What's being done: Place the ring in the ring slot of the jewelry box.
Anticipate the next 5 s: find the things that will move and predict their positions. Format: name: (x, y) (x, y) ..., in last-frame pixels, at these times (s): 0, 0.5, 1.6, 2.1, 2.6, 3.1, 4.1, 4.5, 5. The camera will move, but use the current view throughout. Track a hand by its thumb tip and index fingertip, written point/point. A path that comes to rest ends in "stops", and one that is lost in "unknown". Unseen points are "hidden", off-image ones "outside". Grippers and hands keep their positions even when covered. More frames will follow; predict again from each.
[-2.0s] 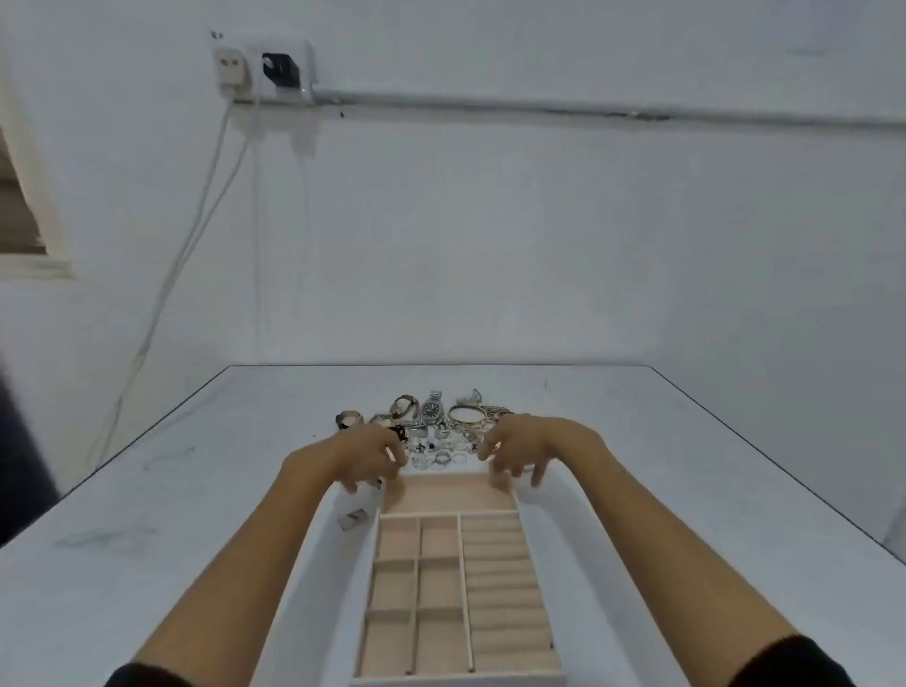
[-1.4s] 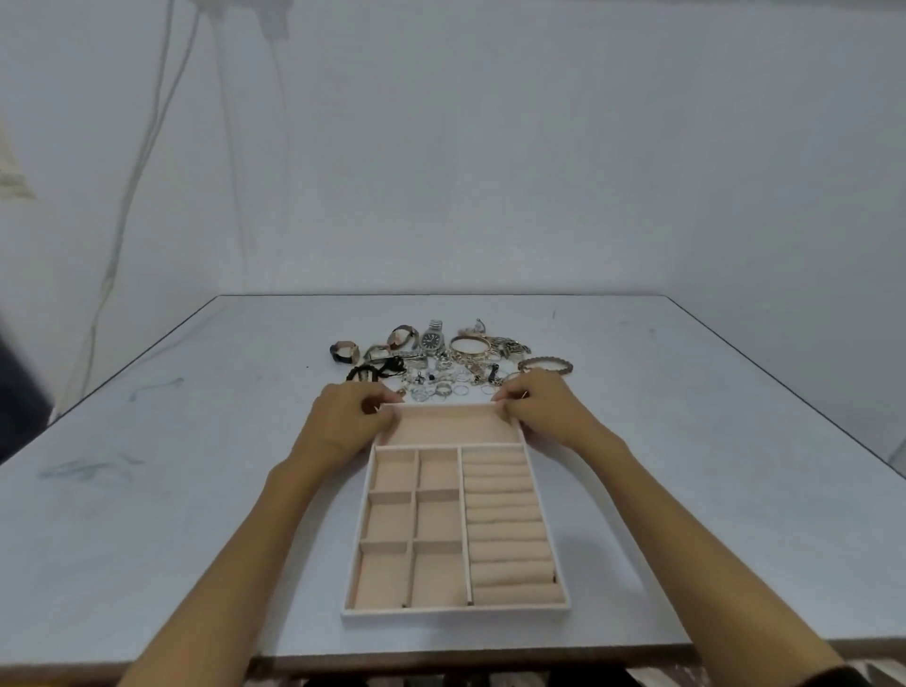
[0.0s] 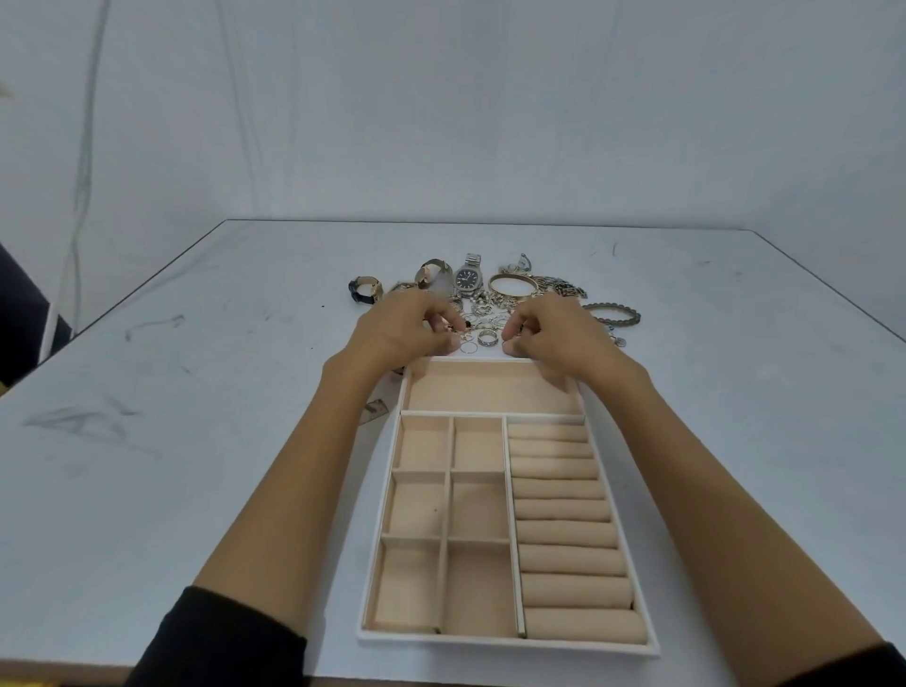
thin metal ring: (507, 344) (509, 345) (508, 347) (541, 376) (562, 432) (569, 440) stops
thin metal ring: (469, 347) (469, 346) (469, 346) (501, 354) (505, 390) (504, 389) (537, 434) stops
left hand: (460, 339)/(465, 328) (475, 344)/(474, 341) (473, 340)/(467, 335) (498, 346)/(492, 344) (500, 379)/(503, 382) (501, 377)/(504, 380) (545, 428)/(542, 420) (536, 427)/(545, 424) (545, 436)/(549, 432)
right hand: (502, 347)/(504, 340) (502, 349)/(514, 340) (505, 352)/(512, 338) (532, 382)/(546, 368) (551, 439)/(566, 424) (568, 422)/(569, 420) (579, 383)/(560, 368) (582, 386)/(558, 381) (576, 383)/(563, 356)

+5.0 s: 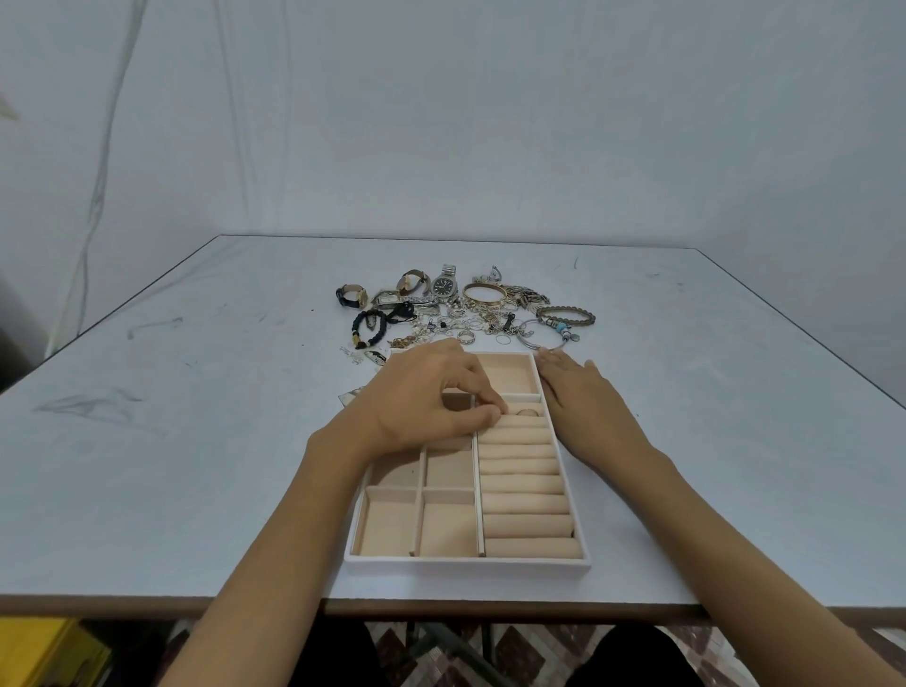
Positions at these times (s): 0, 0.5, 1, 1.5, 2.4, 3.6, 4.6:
thin wire ring: hidden hidden hidden hidden (446, 323) (422, 299) (425, 291)
left hand: (504, 406)/(510, 406) (499, 406)/(510, 402) (486, 405)/(500, 409) (473, 375)/(489, 375) (446, 308)/(447, 306) (419, 284)/(419, 292) (429, 279)/(425, 289)
right hand: (536, 371)/(526, 350) (539, 373)/(529, 349) (538, 370)/(527, 350) (552, 364)/(538, 352) (503, 341)/(507, 341) (497, 328)/(504, 328) (457, 335)/(463, 327)

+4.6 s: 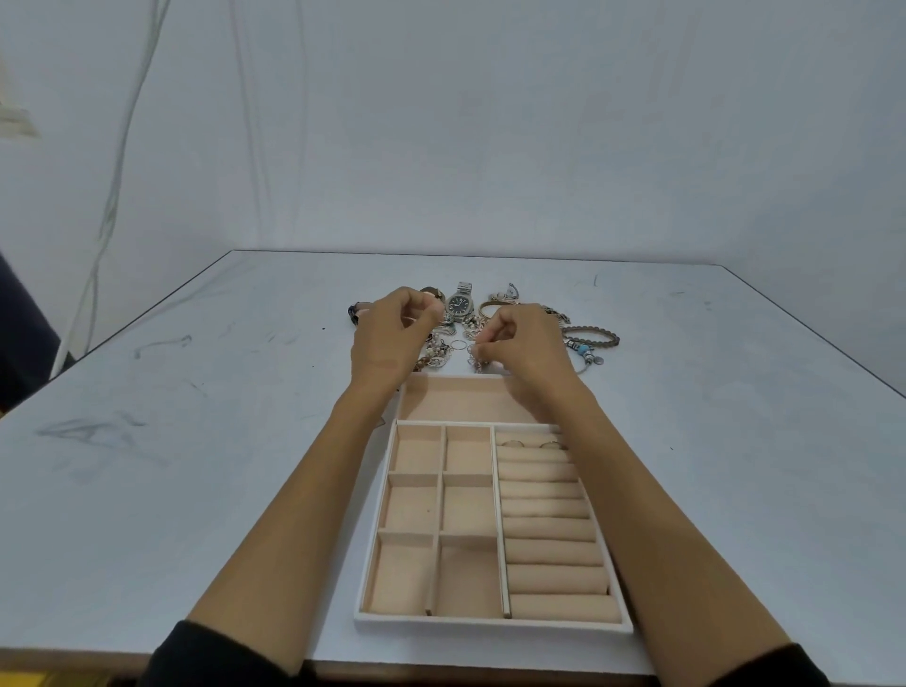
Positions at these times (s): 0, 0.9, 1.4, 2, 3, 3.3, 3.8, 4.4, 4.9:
thin metal ring: (478, 350) (507, 328) (517, 312) (545, 439) (549, 459) (548, 460) (560, 462) stops
thin wire ring: (442, 312) (466, 344) (467, 338) (484, 403) (489, 417) (492, 418) stops
left hand: (446, 299)/(441, 310) (465, 340)/(465, 344) (462, 333)/(466, 340) (480, 391)/(484, 396) (483, 403)/(488, 405) (487, 406)/(490, 408) (487, 410)/(492, 412) stops
right hand: (475, 357)/(480, 349) (508, 325)/(510, 318) (529, 317)/(521, 305) (549, 436)/(542, 436) (549, 456)/(544, 455) (545, 452)/(540, 450) (560, 423)/(558, 413) (550, 430)/(561, 406) (556, 428)/(563, 405)

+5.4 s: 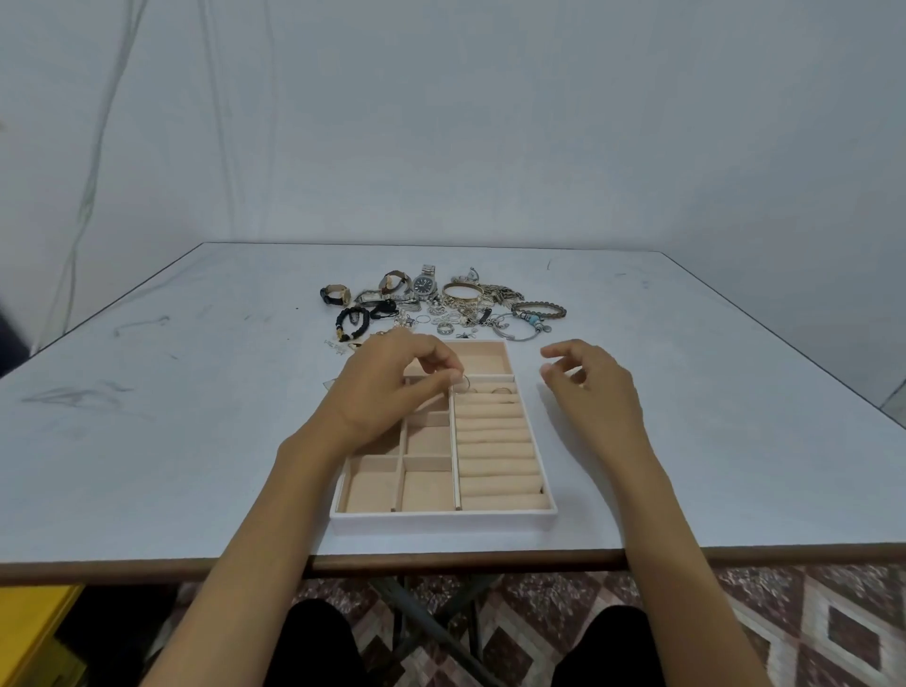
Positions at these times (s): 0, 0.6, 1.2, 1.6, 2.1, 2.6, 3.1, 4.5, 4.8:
thin wire ring: (462, 382) (466, 395) (469, 398) stops
left hand: (460, 373)/(460, 374) (474, 385)/(470, 380) (474, 385)/(477, 388) (473, 393)/(476, 394) (472, 392)/(472, 393) (456, 364)/(457, 367) (397, 357)/(417, 358) (425, 307)/(424, 305) (425, 310)/(419, 308)
right hand: (546, 365)/(539, 352) (539, 404)/(539, 370) (529, 387)/(503, 366) (500, 386)/(499, 393) (526, 399)/(504, 386) (559, 364)/(537, 354) (521, 386)/(499, 373) (481, 304)/(472, 300) (454, 302)/(445, 296)

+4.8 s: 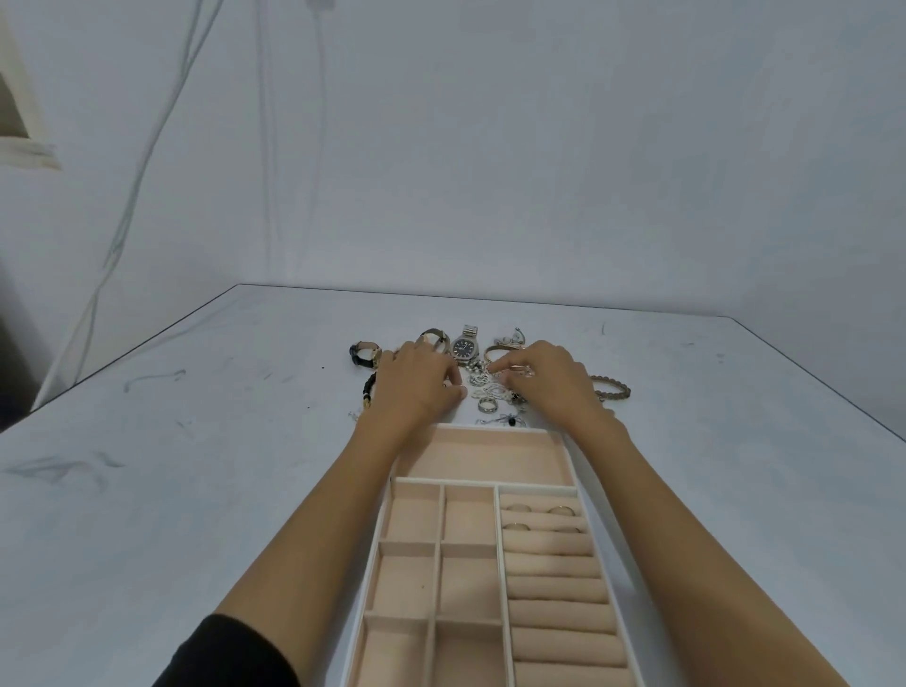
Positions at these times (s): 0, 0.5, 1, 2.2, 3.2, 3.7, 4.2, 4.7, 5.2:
small silver ring: hidden hidden hidden hidden hidden hidden (499, 379) (519, 358) (558, 499)
thin silver ring: (464, 390) (463, 390) (462, 390) (461, 390) (461, 390) (462, 390) (462, 390) (474, 361) (516, 476)
left hand: (465, 381)/(458, 376) (464, 381)/(457, 374) (461, 381)/(460, 373) (460, 382)/(458, 374) (460, 381)/(458, 374) (461, 380)/(460, 372) (462, 379)/(462, 373) (472, 358)/(474, 358) (520, 466)/(518, 459)
right hand: (499, 374)/(489, 366) (534, 393)/(498, 369) (516, 380)/(484, 376) (507, 373)/(494, 374) (499, 379)/(483, 369) (491, 384)/(477, 374) (504, 388)/(487, 374) (517, 357)/(515, 352) (552, 501)/(556, 491)

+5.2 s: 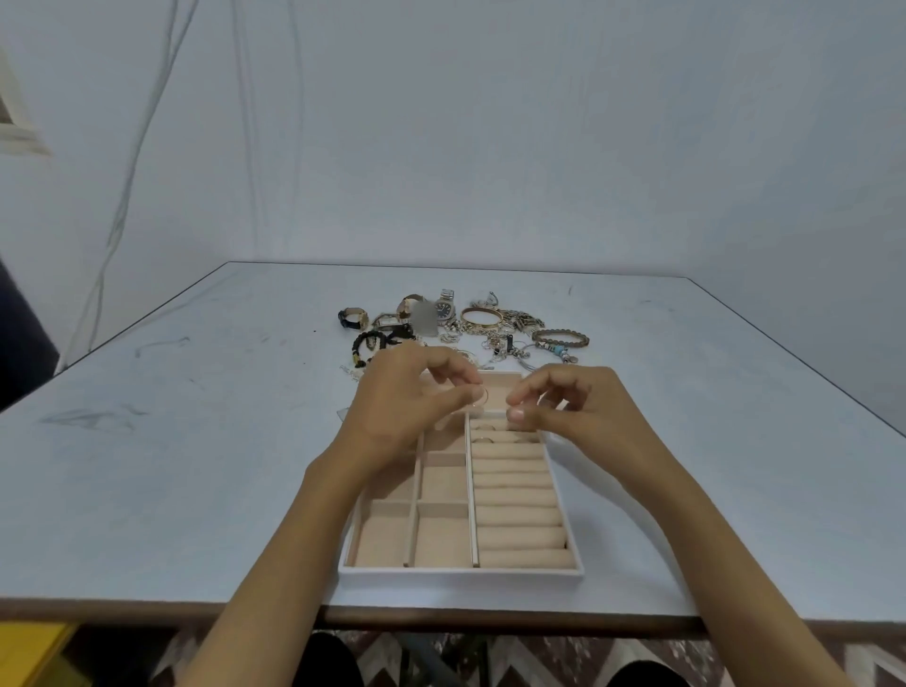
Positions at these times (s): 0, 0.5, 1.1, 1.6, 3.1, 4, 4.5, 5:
small silver ring: (512, 412) (523, 448) (530, 454) stops
thin silver ring: (480, 398) (482, 421) (482, 425) (483, 428) (489, 452) stops
left hand: (483, 391)/(481, 384) (488, 414)/(487, 403) (488, 416)/(488, 406) (490, 419)/(488, 411) (494, 448)/(494, 437) stops
right hand: (509, 415)/(511, 406) (518, 452)/(522, 443) (525, 433)/(521, 429) (520, 443)/(521, 437) (559, 447)/(554, 405) stops

